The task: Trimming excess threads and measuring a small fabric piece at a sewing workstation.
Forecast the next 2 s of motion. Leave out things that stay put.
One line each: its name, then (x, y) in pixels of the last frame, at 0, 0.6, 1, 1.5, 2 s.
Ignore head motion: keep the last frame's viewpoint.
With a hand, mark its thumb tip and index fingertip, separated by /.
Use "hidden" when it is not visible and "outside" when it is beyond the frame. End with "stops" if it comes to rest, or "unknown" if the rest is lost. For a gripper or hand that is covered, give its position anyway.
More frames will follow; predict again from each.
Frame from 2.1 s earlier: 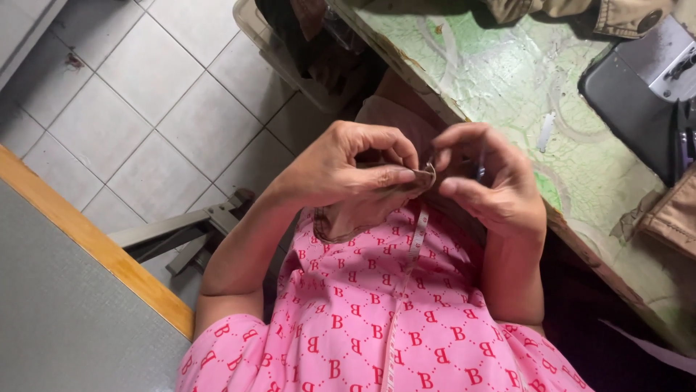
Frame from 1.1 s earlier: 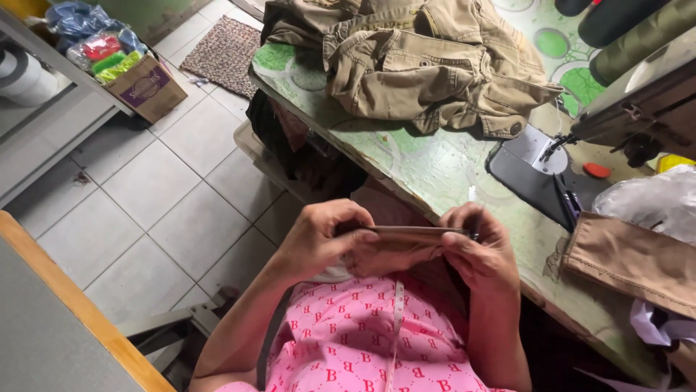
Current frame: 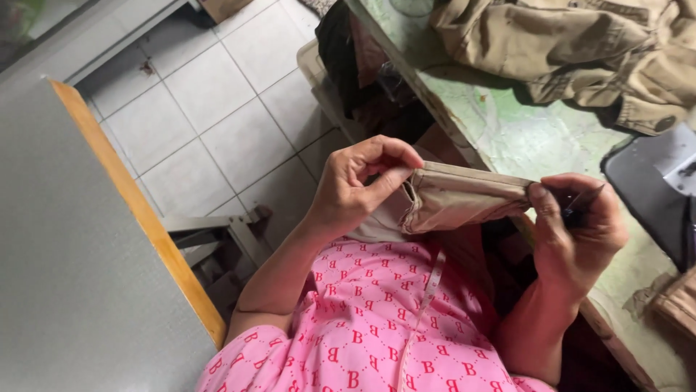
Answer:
small khaki fabric piece: (462, 197) (434, 177) (452, 187) hidden hidden
black thread snips: (576, 204) (464, 186) (486, 192) (459, 38) outside
khaki cargo garment: (565, 49) (565, 49) (565, 49) (565, 49) outside
left hand: (409, 170)/(417, 166) (429, 179)/(437, 172) (439, 192)/(452, 189) (431, 117)/(405, 98) (578, 268)/(566, 240)
right hand: (538, 182)/(552, 185) (440, 189)/(447, 179) (457, 189)/(457, 168) (421, 50)/(417, 45) outside

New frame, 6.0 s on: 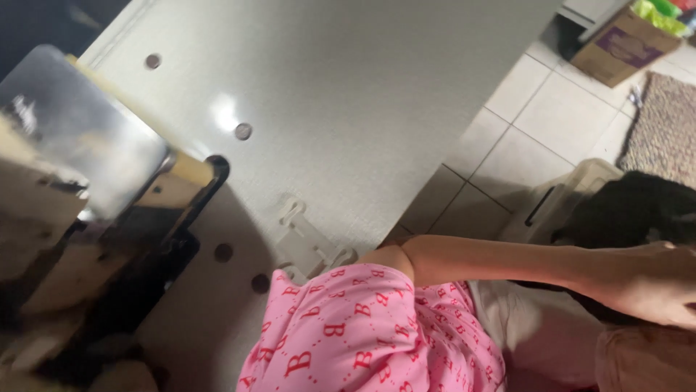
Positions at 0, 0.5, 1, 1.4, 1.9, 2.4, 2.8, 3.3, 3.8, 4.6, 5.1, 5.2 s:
small khaki fabric piece: (647, 357) (608, 381) (609, 345) (631, 346) (643, 353) (644, 356) (627, 361) (639, 368) (648, 364) (672, 366) (653, 374) (637, 389)
black thread snips: hidden outside (620, 383) (625, 381) (625, 383) (626, 384) (623, 379) (630, 387) (637, 391) (631, 390) outside outside
left hand: outside (660, 391)/(650, 368) (634, 336)/(652, 336) (629, 354)/(641, 347) (633, 359)/(643, 355) (637, 362)/(646, 357) (642, 372)/(647, 365) (648, 375)/(655, 373) (646, 370)/(659, 368) (647, 374)/(662, 376) (654, 388)/(668, 384) outside
right hand: (663, 332)/(667, 326) outside (611, 371)/(646, 365) (615, 366)/(610, 359) (624, 366)/(621, 366) (628, 370)/(625, 365) (617, 371)/(601, 360) (626, 381)/(617, 373) outside/(619, 377) (631, 379)/(636, 372) (612, 390)/(600, 381) outside/(609, 383)

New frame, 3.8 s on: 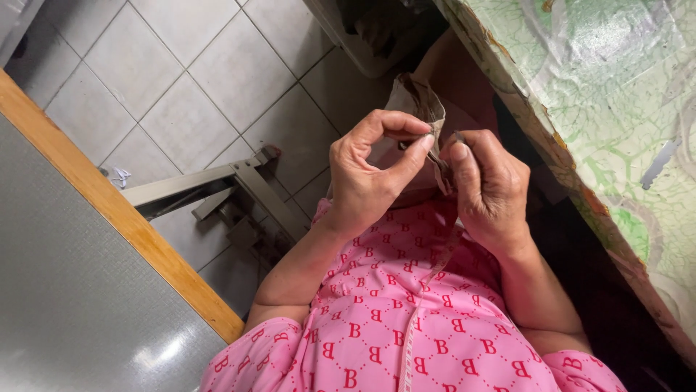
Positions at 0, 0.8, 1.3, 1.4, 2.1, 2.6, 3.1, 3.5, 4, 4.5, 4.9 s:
small khaki fabric piece: (428, 125) (428, 115) (437, 129) (441, 164) (431, 149) (464, 162) (461, 152) (453, 141) (446, 143) (469, 169) (439, 177)
black thread snips: (458, 142) (453, 150) (469, 160) (464, 155) (484, 155) (502, 185) (489, 182) (479, 177) (509, 184) (566, 170) (556, 196)
left hand: (428, 139)/(425, 131) (432, 142)/(430, 138) (434, 161)/(427, 154) (439, 157)/(435, 155) (430, 151)/(437, 119) (452, 149)/(455, 163) (461, 175)/(462, 188) (455, 175)/(459, 187) (451, 168)/(455, 184) (456, 171)/(446, 177) (444, 160)/(445, 162)
right hand: (461, 142)/(444, 147) (441, 146)/(439, 133) (452, 164)/(446, 162) (457, 158)/(445, 161) (444, 151)/(456, 151) (484, 164)/(487, 164) (479, 182)/(483, 174) (469, 180)/(475, 168) (465, 169)/(468, 169) (519, 161)/(512, 164) (509, 182)/(514, 185)

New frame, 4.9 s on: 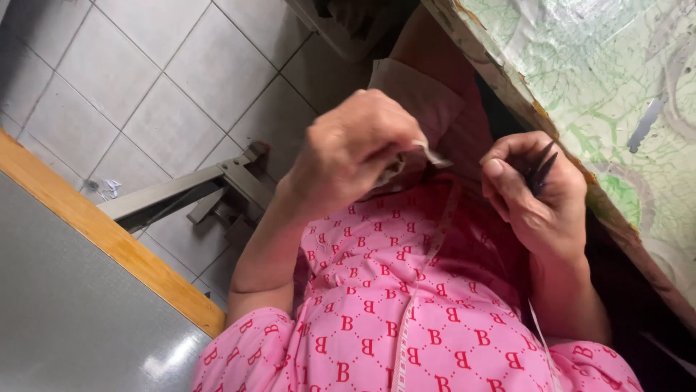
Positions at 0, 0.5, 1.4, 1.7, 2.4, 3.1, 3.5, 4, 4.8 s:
small khaki fabric piece: (413, 163) (424, 151) (396, 146) (422, 156) (431, 161) (441, 153) (437, 149) (430, 168) (410, 136)
black thread snips: (539, 171) (479, 164) (504, 185) (480, 175) (484, 179) (463, 163) (494, 170) (503, 176) (498, 194)
left hand: (416, 145)/(418, 147) (438, 152)/(435, 157) (381, 93)/(384, 92) (423, 124)/(420, 121) (431, 138)/(437, 129) (437, 144)/(437, 129) (428, 140)/(430, 125) (429, 138)/(435, 125) (384, 95)/(403, 95)
right hand: (491, 160)/(497, 163) (441, 153)/(434, 133) (469, 182)/(473, 184) (441, 161)/(455, 132) (451, 176)/(462, 163) (449, 155)/(449, 144) (445, 160)/(477, 139) (470, 150)/(481, 153) (472, 184)/(482, 182)

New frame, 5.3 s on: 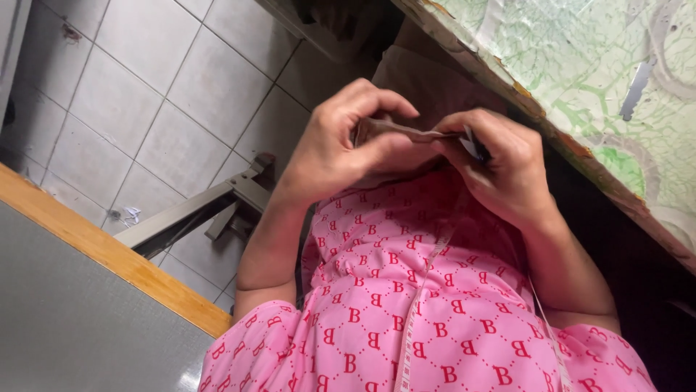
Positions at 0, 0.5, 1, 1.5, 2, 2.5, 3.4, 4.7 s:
small khaki fabric piece: (405, 144) (461, 154) (459, 146) (454, 142) (457, 164) (454, 171) (455, 185) (403, 157)
black thread snips: (473, 146) (538, 202) (463, 170) (457, 166) (495, 187) (523, 187) (511, 187) (534, 157)
left hand: (412, 139)/(411, 117) (440, 156)/(438, 163) (436, 168)/(431, 176) (431, 170)/(432, 174) (440, 173)/(434, 185) (429, 154)/(422, 175) (456, 191)/(444, 197) (398, 134)/(405, 135)
right hand: (436, 138)/(440, 136) (477, 184)/(504, 153) (450, 178)/(459, 158) (449, 170)/(457, 151) (452, 161)/(455, 158) (485, 166)/(485, 169) (467, 190)/(469, 193) (483, 136)/(521, 93)

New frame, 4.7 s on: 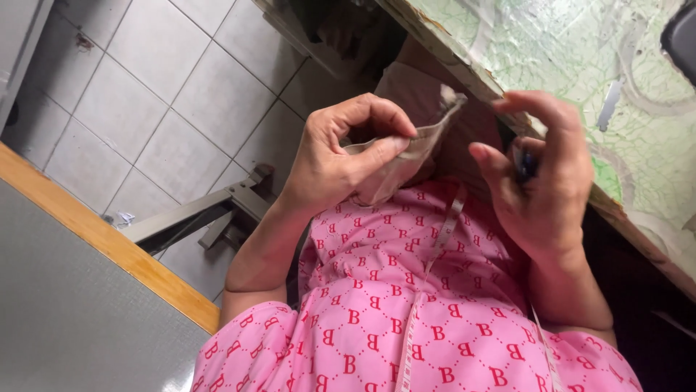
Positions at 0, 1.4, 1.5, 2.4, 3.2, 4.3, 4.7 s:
small khaki fabric piece: (405, 158) (451, 132) (462, 129) (541, 154) (530, 168) (552, 197) (545, 182)
black thread snips: (523, 161) (480, 151) (486, 152) (641, 179) (672, 184) outside (689, 228)
left hand: (401, 136)/(406, 137) (449, 137)/(458, 124) (456, 139)/(466, 124) (560, 133)/(586, 99) (615, 132)/(655, 111) (622, 156)/(661, 130) (615, 149)/(651, 127)
right hand: (478, 142)/(511, 103) (471, 152)/(474, 141) (475, 153)/(481, 138) (597, 131)/(613, 135) (628, 125)/(639, 122) (664, 180)/(657, 182) (668, 177)/(651, 183)

